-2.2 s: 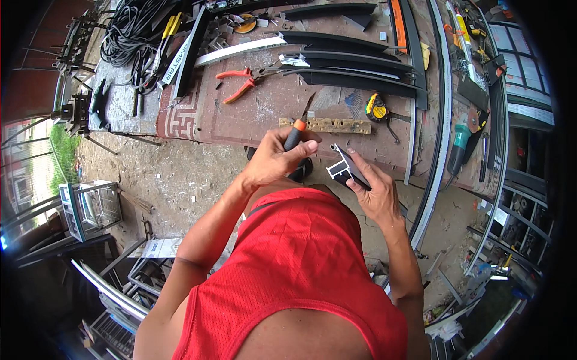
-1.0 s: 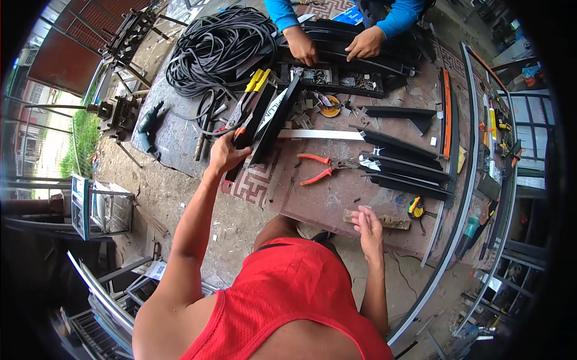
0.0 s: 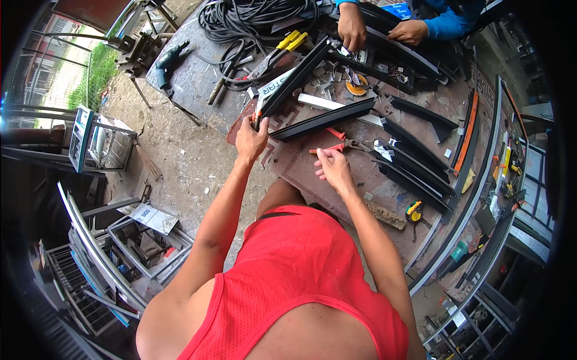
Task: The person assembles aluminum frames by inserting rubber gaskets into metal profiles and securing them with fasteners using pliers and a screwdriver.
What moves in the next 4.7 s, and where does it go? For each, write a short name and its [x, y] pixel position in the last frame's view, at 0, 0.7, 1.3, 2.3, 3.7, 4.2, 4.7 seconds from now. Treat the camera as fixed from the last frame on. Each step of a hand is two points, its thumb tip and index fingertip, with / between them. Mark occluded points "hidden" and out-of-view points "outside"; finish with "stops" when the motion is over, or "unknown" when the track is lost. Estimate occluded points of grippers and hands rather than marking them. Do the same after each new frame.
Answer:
black aluminum profile: [294, 79] [308, 67] [368, 120] [427, 128] stops
black aluminum profile: [323, 120] [365, 166] [404, 243] [421, 199] [376, 166] [364, 134] [364, 134]
long gray rubber gasket strip: hidden hidden hidden hidden [304, 104] [351, 140] [430, 172]
left hand: [267, 119]/[258, 120] [286, 102]/[276, 94] [328, 127]/[318, 111] [237, 94]/[232, 87] [295, 95]/[288, 89] [309, 149]/[304, 134] [346, 113]/[334, 124]
right hand: [321, 150]/[322, 156] [330, 172]/[328, 175] [390, 247]/[396, 251] [407, 209]/[404, 198] [362, 158]/[359, 164] [426, 146]/[399, 117] [523, 255]/[527, 233]

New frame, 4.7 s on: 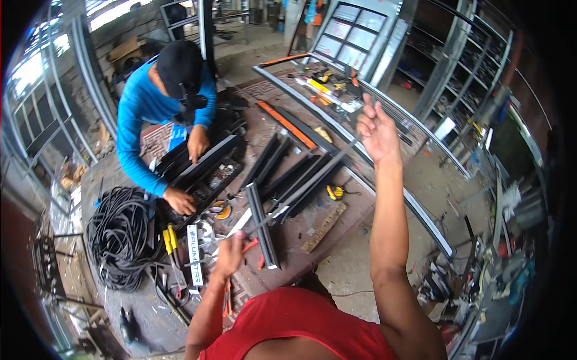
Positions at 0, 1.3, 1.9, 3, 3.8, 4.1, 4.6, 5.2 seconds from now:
black aluminum profile: [261, 226] [261, 226] [264, 226] [307, 166] [311, 164] [309, 165] [309, 161] [309, 156]
long gray rubber gasket strip: [302, 187] [285, 241] [229, 213] [274, 224] [273, 225] [263, 241] [272, 227] [274, 220]
left hand: [242, 233]/[247, 244] [136, 280]/[133, 277] [230, 223]/[231, 214] [273, 231]/[273, 226] [271, 231]/[267, 232] [270, 231]/[265, 233] [267, 233]/[266, 232] [272, 232]/[269, 230]
right hand: [381, 102]/[366, 99] [420, 151]/[411, 149] [263, 246]/[280, 229] [322, 166]/[299, 149] [315, 164]/[303, 154] [308, 170]/[294, 165] [318, 161]/[300, 157] [321, 154]/[297, 149]

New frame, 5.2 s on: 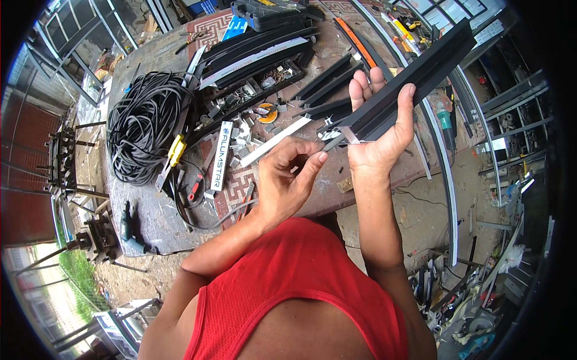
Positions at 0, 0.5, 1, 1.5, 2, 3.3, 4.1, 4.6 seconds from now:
black aluminum profile: [408, 85] [400, 76] [409, 36] outside outside [354, 80] [368, 149] [384, 189]
long gray rubber gasket strip: [332, 143] [329, 129] [301, 146] [336, 91] [310, 107] [335, 74] [320, 164] [300, 164]
left hand: [325, 157]/[321, 153] [329, 142]/[324, 136] [338, 36]/[373, 59] outside outside [279, 129]/[311, 104] [327, 139]/[340, 166] [291, 181]/[288, 186]
right hand: [418, 89]/[386, 72] [410, 96]/[376, 64] [385, 55]/[375, 36] [385, 49]/[389, 34] [361, 35]/[368, 25] outside [424, 99]/[427, 65] [362, 190]/[366, 173]

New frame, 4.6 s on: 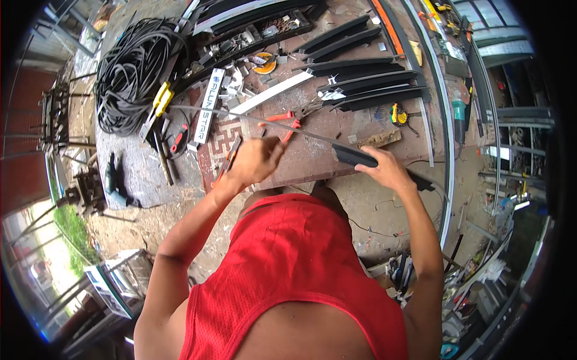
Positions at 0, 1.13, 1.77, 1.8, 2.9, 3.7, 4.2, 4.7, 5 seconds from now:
orange and black utility knife: [227, 162] [340, 169] [341, 169] [340, 169] [336, 169] [402, 152] [432, 153] [431, 154] [423, 153]
black aluminum profile: [383, 167] [390, 172] [392, 173] [392, 173] [403, 177] [408, 164] [434, 162] [436, 166] [431, 167]
long gray rubber gasket strip: [284, 126] [398, 139] [404, 140] [405, 140] [407, 160] stops
left hand: [282, 140]/[278, 145] [340, 170]/[331, 173] [340, 171]/[331, 175] [340, 171]/[331, 175] [335, 170]/[325, 175] [406, 163]/[393, 124] [435, 153]/[428, 128] [436, 154]/[428, 137] [429, 153]/[421, 135]
right hand: [360, 164]/[367, 145] [373, 158]/[369, 172] [375, 158]/[372, 176] [375, 158]/[373, 176] [388, 163]/[384, 177] [419, 165]/[408, 149] [433, 143]/[439, 132] [437, 140]/[450, 132] [434, 140]/[443, 130]

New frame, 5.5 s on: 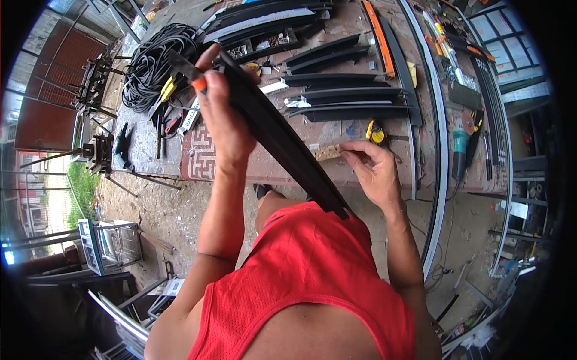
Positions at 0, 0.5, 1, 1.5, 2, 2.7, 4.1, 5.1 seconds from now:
orange and black utility knife: [197, 82] [174, 83] [178, 94] [260, 130] [254, 121] stops
black aluminum profile: [279, 137] [260, 145] [269, 137] [349, 150] [359, 123] [350, 83] [349, 91] [353, 94]
left hand: [213, 73]/[215, 49] [180, 70]/[199, 53] [182, 84]/[199, 61] [254, 132]/[276, 120] [304, 125]/[322, 125] [326, 80]/[350, 84] [279, 151]/[300, 107] [294, 141]/[321, 108]
right hand: [346, 154]/[344, 146] [334, 201]/[336, 192] [339, 181]/[342, 179] [401, 148]/[386, 143] [416, 103]/[392, 88] [338, 83]/[331, 92] [388, 60]/[372, 74] [422, 55]/[405, 65]

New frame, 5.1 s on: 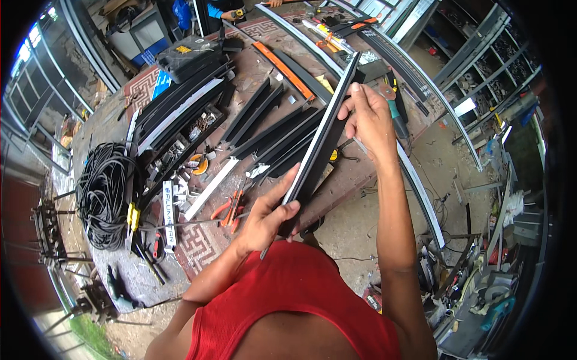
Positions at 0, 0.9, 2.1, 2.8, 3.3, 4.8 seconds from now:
orange and black utility knife: [234, 209] [234, 209] [234, 209] [234, 209] [234, 209] [292, 231]
black aluminum profile: [320, 148] [327, 140] [276, 107] [278, 108] [350, 155] [305, 217]
left hand: [298, 210]/[297, 171] [293, 206]/[289, 173] [267, 110]/[288, 122] [268, 115]/[292, 135] [329, 212]/[334, 193] [294, 230]/[289, 237]
right hand: [354, 89]/[344, 103] [384, 84]/[375, 81] [276, 177]/[280, 177] [283, 175]/[285, 179] [363, 102]/[368, 108] [308, 223]/[300, 208]

